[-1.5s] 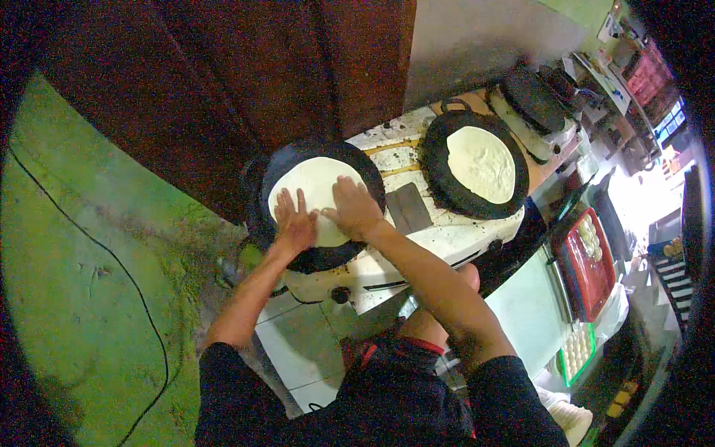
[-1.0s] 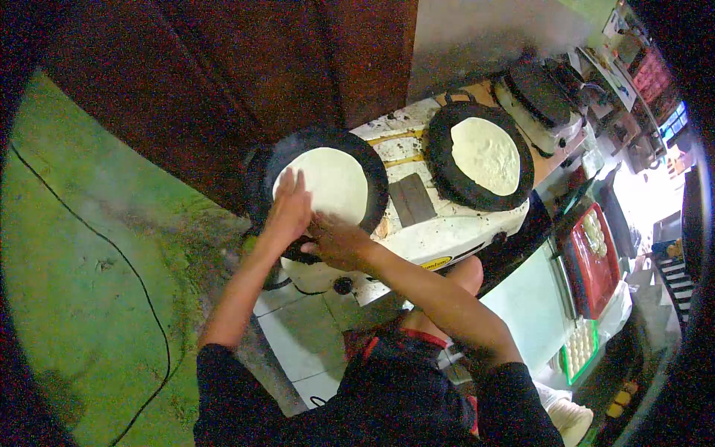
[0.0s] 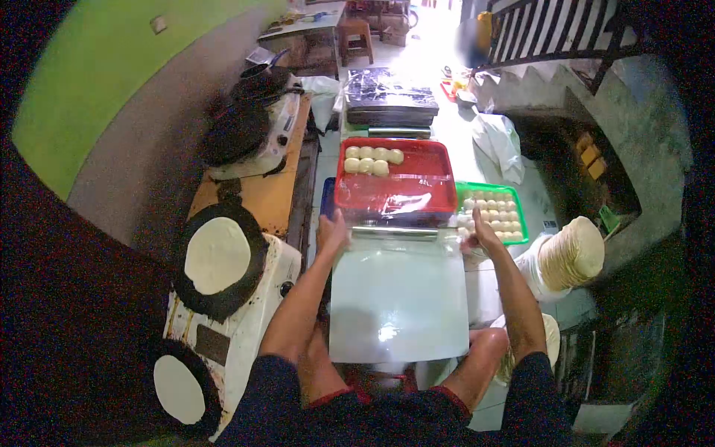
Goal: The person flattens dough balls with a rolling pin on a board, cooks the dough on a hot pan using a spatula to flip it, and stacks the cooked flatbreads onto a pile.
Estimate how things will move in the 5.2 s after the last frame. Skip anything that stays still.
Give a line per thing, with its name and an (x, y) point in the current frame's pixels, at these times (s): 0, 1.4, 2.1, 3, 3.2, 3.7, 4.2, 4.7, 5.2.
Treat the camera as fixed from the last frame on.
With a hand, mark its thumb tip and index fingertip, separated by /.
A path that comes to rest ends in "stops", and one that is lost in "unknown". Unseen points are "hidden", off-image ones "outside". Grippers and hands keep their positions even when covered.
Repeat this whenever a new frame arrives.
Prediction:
piece of pale dough: (395, 156) (390, 161) (403, 298) stops
steel rolling pin: (394, 232) (394, 232) (394, 232) (394, 232) (390, 230) (385, 288) (394, 285) (393, 292) (395, 280)
clear plastic sheet: (400, 210) (395, 288) (400, 237) (409, 299) (402, 297) stops
left hand: (342, 210)/(326, 215) (384, 266)/(378, 257) (387, 236)/(382, 228) (363, 333)/(365, 328) (377, 349)/(381, 343) (379, 353)/(383, 349) stops
right hand: (473, 209)/(472, 216) (382, 162)/(397, 157) (359, 305)/(372, 270) (475, 265)/(474, 251) (410, 243)/(403, 223) (376, 303)/(370, 282) (380, 284)/(383, 268) (383, 295)/(383, 277) (386, 276)/(396, 247)

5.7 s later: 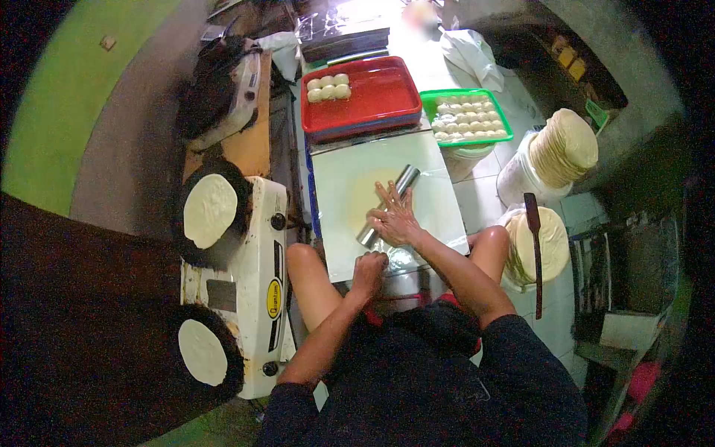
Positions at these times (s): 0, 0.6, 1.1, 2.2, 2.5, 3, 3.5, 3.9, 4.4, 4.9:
round pale flatbread: (210, 210) (210, 210) (210, 210) (210, 210) (210, 210) (203, 219) (223, 211) (213, 212) (202, 210) (505, 175)
steel rolling pin: (388, 206) (385, 185) (368, 149) stops
long dark wooden spatula: (536, 248) (536, 248) hidden (249, 242) (223, 239) (207, 242) (269, 187) (269, 198) (224, 213) (519, 192)
left hand: (380, 268)/(383, 266) (381, 268)/(384, 265) (397, 198)/(394, 175) (336, 247)/(322, 224) (302, 273)/(296, 253) (283, 286)/(284, 272) (226, 207)/(197, 195) (196, 254)/(206, 233) (266, 290)/(258, 269) (456, 250)/(459, 244)
right hand: (374, 221)/(371, 215) (377, 194)/(370, 175) (506, 189)/(525, 168) (302, 262)/(277, 248) (233, 249)/(222, 238) (244, 247)/(235, 239) (313, 200)/(304, 191) (313, 200)/(303, 195) (232, 217)/(222, 210) (547, 250)/(547, 235)

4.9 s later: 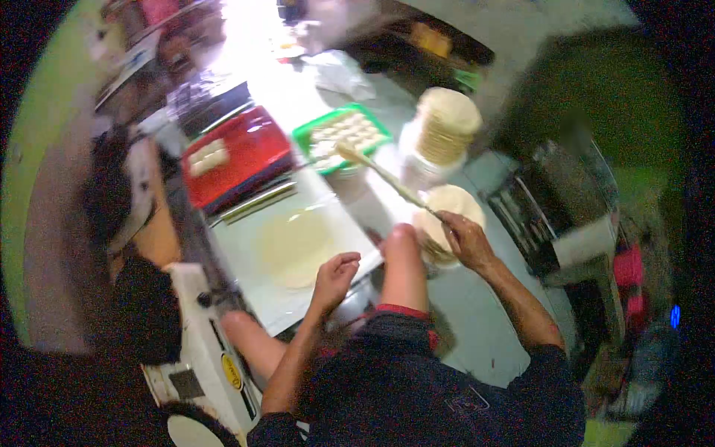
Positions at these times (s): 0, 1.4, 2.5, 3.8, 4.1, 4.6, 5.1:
round pale flatbread: (382, 175) (452, 207) stops
piece of pale dough: (296, 247) (296, 247) (293, 246) (138, 292) (128, 299) (147, 301) (150, 303)
long dark wooden spatula: (398, 187) (452, 214) (434, 199) stops
left hand: (357, 264)/(358, 257) (373, 260)/(363, 240) (257, 241)/(247, 232) (118, 306)/(119, 304) (139, 326)/(135, 320) (134, 302)/(123, 300) (156, 338)/(154, 341)
right hand: (447, 227)/(441, 214) (479, 243)/(486, 234) (263, 223)/(258, 223) (124, 268)/(111, 261) (145, 286)/(139, 289) (133, 297)/(122, 287) (161, 330)/(163, 323)

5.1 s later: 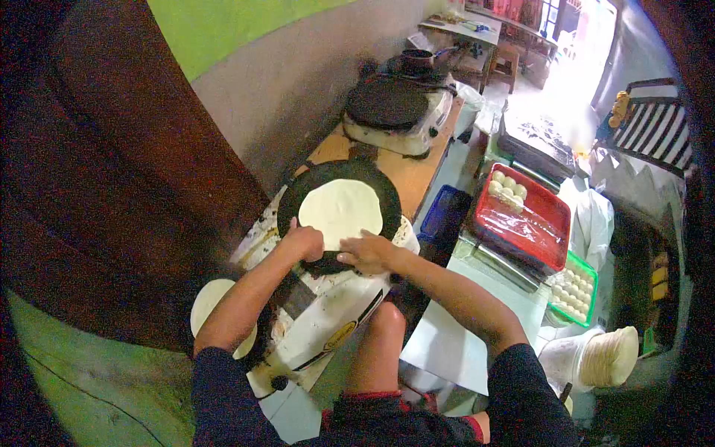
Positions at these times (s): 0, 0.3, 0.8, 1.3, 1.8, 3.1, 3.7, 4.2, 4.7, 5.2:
piece of pale dough: (516, 202) (516, 202) (516, 202) (516, 202) (518, 216) (489, 324) stops
steel rolling pin: (507, 267) (507, 267) (507, 267) (507, 267) (507, 267) (507, 267) (479, 337) (492, 308) (489, 315) (490, 321)
clear plastic sheet: (521, 229) (521, 229) (523, 240) (486, 319) (483, 322) (492, 333) (484, 324) stops
left hand: (319, 250)/(311, 245) (391, 228)/(385, 221) (488, 227)/(474, 243) (460, 273)/(455, 252) (493, 295)/(501, 282) (450, 354)/(454, 349) (445, 376)/(451, 372) (446, 375)/(451, 374) (444, 377)/(452, 375) (440, 377)/(449, 373)
right hand: (340, 259)/(342, 250) (388, 220)/(385, 210) (575, 273)/(569, 276) (528, 224)/(536, 219) (517, 217)/(523, 212) (552, 323)/(548, 319) (475, 341)/(479, 322) (481, 318)/(490, 298) (482, 317)/(488, 299) (490, 317)/(494, 304)

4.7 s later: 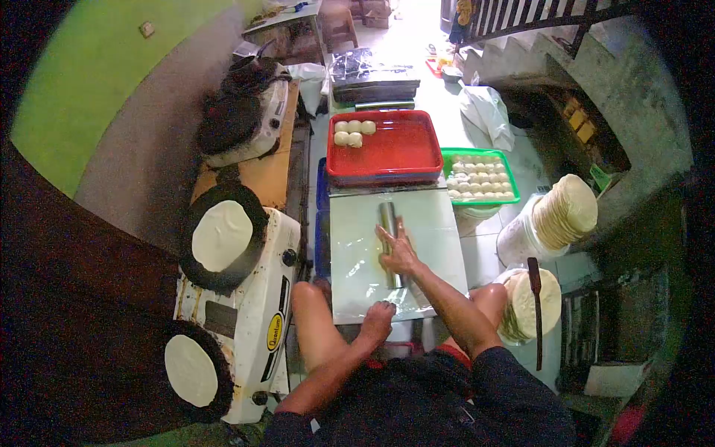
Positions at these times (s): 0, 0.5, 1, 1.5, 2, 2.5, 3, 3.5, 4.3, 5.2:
steel rolling pin: (392, 245) (395, 249) (391, 241) (402, 251) (399, 226) (390, 196) stops
long dark wooden spatula: (537, 307) (537, 307) (537, 307) (537, 307) (537, 307) (536, 290) (489, 255) (240, 370) (204, 382) (189, 358)
left hand: (385, 320)/(391, 314) (385, 322)/(390, 314) (384, 320)/(391, 312) (386, 319)/(390, 312) (387, 318)/(390, 311) (404, 241)/(397, 218) (355, 283)/(340, 264) (282, 364)/(277, 357) (234, 387)/(235, 378) (145, 362)/(147, 367)
right hand: (380, 250)/(376, 231) (387, 246)/(384, 233) (380, 237)/(387, 207) (388, 264)/(383, 255) (387, 231)/(378, 212) (528, 292)/(550, 273) (504, 310)/(505, 299) (276, 366)/(257, 363) (240, 359)/(226, 361) (212, 356)/(203, 351)

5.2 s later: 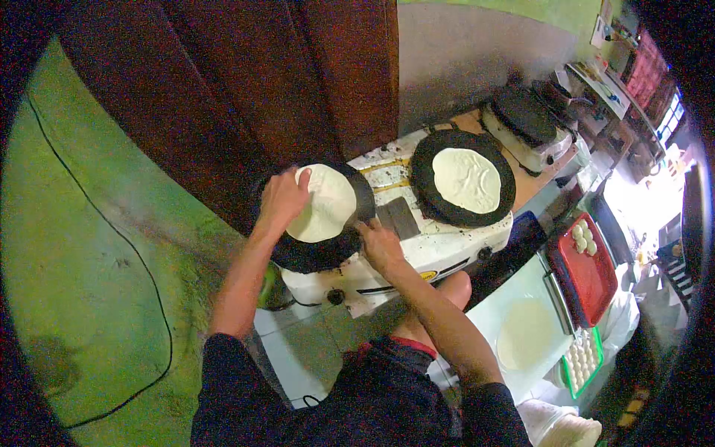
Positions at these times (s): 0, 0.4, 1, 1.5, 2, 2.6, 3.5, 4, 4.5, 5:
round pale flatbread: (320, 203) (495, 272) outside outside outside outside outside outside outside hidden
piece of pale dough: (525, 333) (525, 333) (525, 333) (525, 333) (525, 333) (525, 333) (525, 337) (494, 344) (281, 191) (300, 217)
long dark wooden spatula: (360, 223) (499, 312) outside outside outside outside outside outside outside hidden
clear plastic sheet: (520, 332) (520, 332) (520, 332) (520, 332) (520, 332) (590, 281) (582, 269) stops
left hand: (307, 172)/(293, 173) (476, 236)/(479, 232) (532, 440)/(522, 445) outside (489, 374)/(504, 366) (615, 258)/(625, 249) (523, 313)/(515, 315) (486, 324)/(481, 329) (264, 206)/(266, 198) (270, 226)/(270, 211)
right hand: (368, 241)/(364, 229) (505, 372)/(516, 355) outside outside outside (550, 319)/(548, 316) (547, 325)/(532, 319) (523, 336)/(506, 298) (317, 207)/(307, 195) (341, 228)/(337, 220)

